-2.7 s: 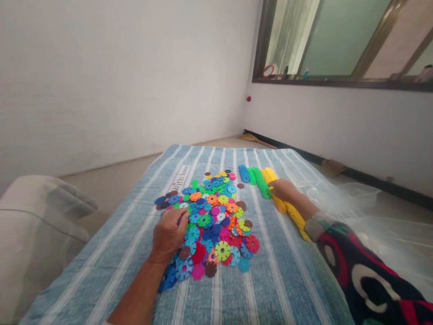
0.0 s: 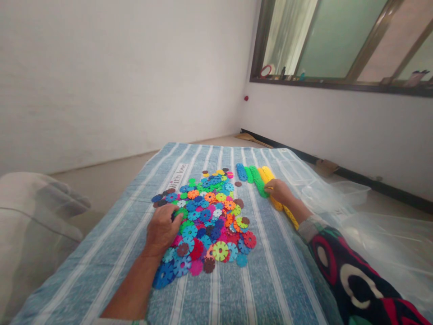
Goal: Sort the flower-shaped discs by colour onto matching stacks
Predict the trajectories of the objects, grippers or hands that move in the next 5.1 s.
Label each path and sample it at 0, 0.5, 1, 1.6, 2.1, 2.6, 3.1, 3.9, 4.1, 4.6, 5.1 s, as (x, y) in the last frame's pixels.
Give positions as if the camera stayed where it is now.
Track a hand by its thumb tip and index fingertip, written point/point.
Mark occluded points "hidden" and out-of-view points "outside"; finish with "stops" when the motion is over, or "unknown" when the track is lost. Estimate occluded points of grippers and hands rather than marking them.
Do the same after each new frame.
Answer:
green flower disc: (177, 214) (179, 212) (209, 222) (259, 193) (266, 194) (266, 197) (266, 201) stops
green flower disc: hidden hidden hidden hidden hidden hidden hidden hidden hidden (183, 234) (187, 224)
left hand: (180, 214)/(179, 211) (182, 211)/(182, 212) (207, 222)/(207, 221) (202, 219)/(201, 221) (194, 216)/(195, 219) (161, 212)/(164, 211) (171, 220)/(171, 220) (177, 231)/(167, 237) (178, 231)/(169, 235) (176, 226)/(171, 231) (174, 222)/(170, 228)
right hand: (267, 190)/(264, 189) (248, 199)/(246, 199) (212, 221)/(213, 223) (261, 192)/(260, 195) (270, 191)/(267, 193) (261, 198)/(258, 198) (224, 222)/(226, 228) (180, 236)/(187, 229) (183, 236)/(187, 230) (185, 239)/(189, 231) (190, 226)/(190, 228)

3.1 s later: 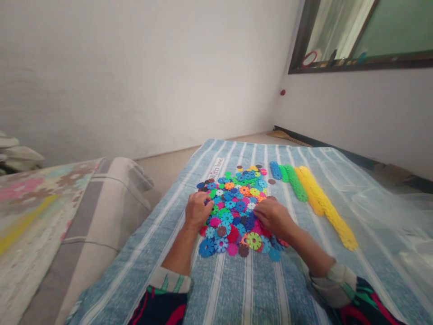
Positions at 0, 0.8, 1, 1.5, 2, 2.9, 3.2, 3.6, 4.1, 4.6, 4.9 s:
green flower disc: hidden hidden hidden (220, 215) (224, 207) (301, 194) (302, 196) (303, 196) (304, 196) hidden hidden
green flower disc: hidden hidden hidden hidden hidden (211, 203) (211, 203) (205, 200) (241, 205) (297, 194) (303, 196)
left hand: (211, 202)/(211, 202) (215, 212)/(208, 215) (216, 212)/(209, 214) (214, 207)/(211, 210) (214, 204)/(211, 208) (213, 199)/(209, 206) (213, 199)/(209, 206) (214, 197)/(211, 203) (240, 209)/(239, 211) (233, 203)/(232, 205) (233, 203)/(231, 205)
right hand: (257, 212)/(258, 217) (217, 216)/(223, 212) (220, 217)/(223, 212) (222, 220)/(224, 214) (226, 210)/(226, 211) (304, 191)/(300, 191) (306, 191)/(302, 191) (288, 194)/(285, 194) (246, 206)/(239, 209) (300, 191)/(298, 195) (307, 193)/(303, 195)

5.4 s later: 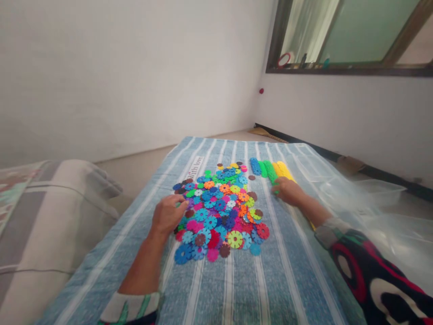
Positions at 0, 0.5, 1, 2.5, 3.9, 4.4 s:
left hand: (187, 202)/(187, 205) (182, 224)/(176, 224) (183, 227)/(179, 231) (199, 217)/(195, 222) (202, 213)/(200, 218) (182, 201)/(183, 198)
right hand: (276, 194)/(273, 195) (257, 201)/(255, 203) (186, 246)/(186, 233) (195, 224)/(199, 218) (206, 216)/(207, 217) (218, 205)/(218, 209)

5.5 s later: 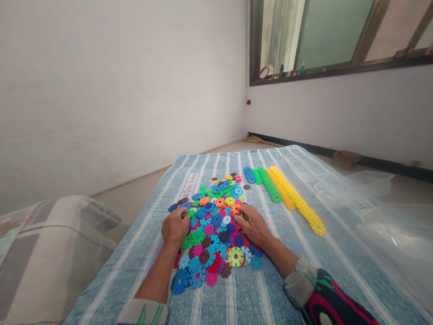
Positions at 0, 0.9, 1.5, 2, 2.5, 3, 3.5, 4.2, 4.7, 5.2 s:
green flower disc: (189, 213) (236, 189) (257, 179) (257, 179) (259, 181) (259, 181) (259, 181) (259, 181) hidden hidden
green flower disc: hidden hidden hidden hidden hidden hidden (197, 199) (214, 188) (256, 179) (259, 179)
left hand: (186, 216)/(189, 213) (233, 192)/(237, 192) (253, 182)/(257, 181) (252, 183)/(254, 182) (250, 180)/(251, 180) (202, 196)/(205, 197) (196, 205)/(193, 207) (210, 192)/(209, 193) (251, 182)/(254, 183) (253, 182)/(257, 182)
right hand: (235, 216)/(236, 215) (254, 211)/(253, 219) (257, 205)/(260, 216) (257, 206)/(259, 216) (257, 206)/(259, 216) (257, 207)/(261, 218) (257, 208)/(261, 219) (256, 206)/(259, 216) stops

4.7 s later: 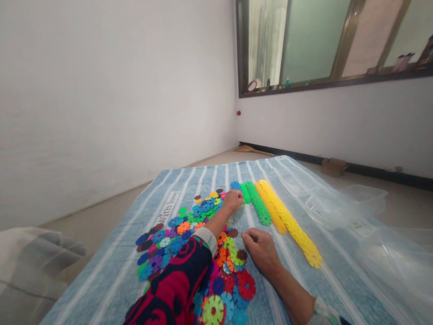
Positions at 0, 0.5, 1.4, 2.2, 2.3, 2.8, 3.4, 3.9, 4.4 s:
green flower disc: hidden hidden hidden hidden hidden hidden hidden (144, 270) (172, 230)
left hand: (240, 201)/(244, 202) (243, 200)/(247, 200) (233, 200)/(238, 199) (187, 222)/(190, 223) (194, 220)/(198, 221) (171, 237)/(174, 238) (137, 276)/(141, 277) (141, 282)/(141, 277) (171, 234)/(172, 235)

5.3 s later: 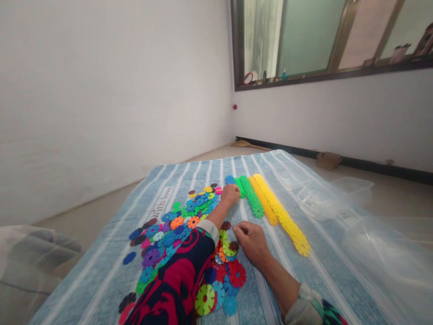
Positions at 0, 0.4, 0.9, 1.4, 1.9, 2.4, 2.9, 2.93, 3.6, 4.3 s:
green flower disc: hidden hidden (164, 276) (164, 276) (164, 277) (185, 251) (226, 241) (230, 238) (264, 213) (264, 220)
left hand: (238, 196)/(240, 195) (233, 195)/(236, 194) (176, 235)/(176, 239) (149, 287)/(150, 286) (159, 286)/(153, 280) (181, 254)/(175, 255) (219, 243)/(217, 245) (218, 242)/(217, 244) (150, 285)/(145, 291) (146, 304)/(139, 308)
right hand: (235, 228)/(236, 239) (236, 228)/(237, 239) (237, 231)/(240, 241) (238, 233)/(241, 244) (238, 233)/(241, 243) (234, 238)/(232, 239) (234, 236)/(230, 239) (236, 234)/(232, 237) (268, 209)/(266, 213) (265, 210)/(267, 215)

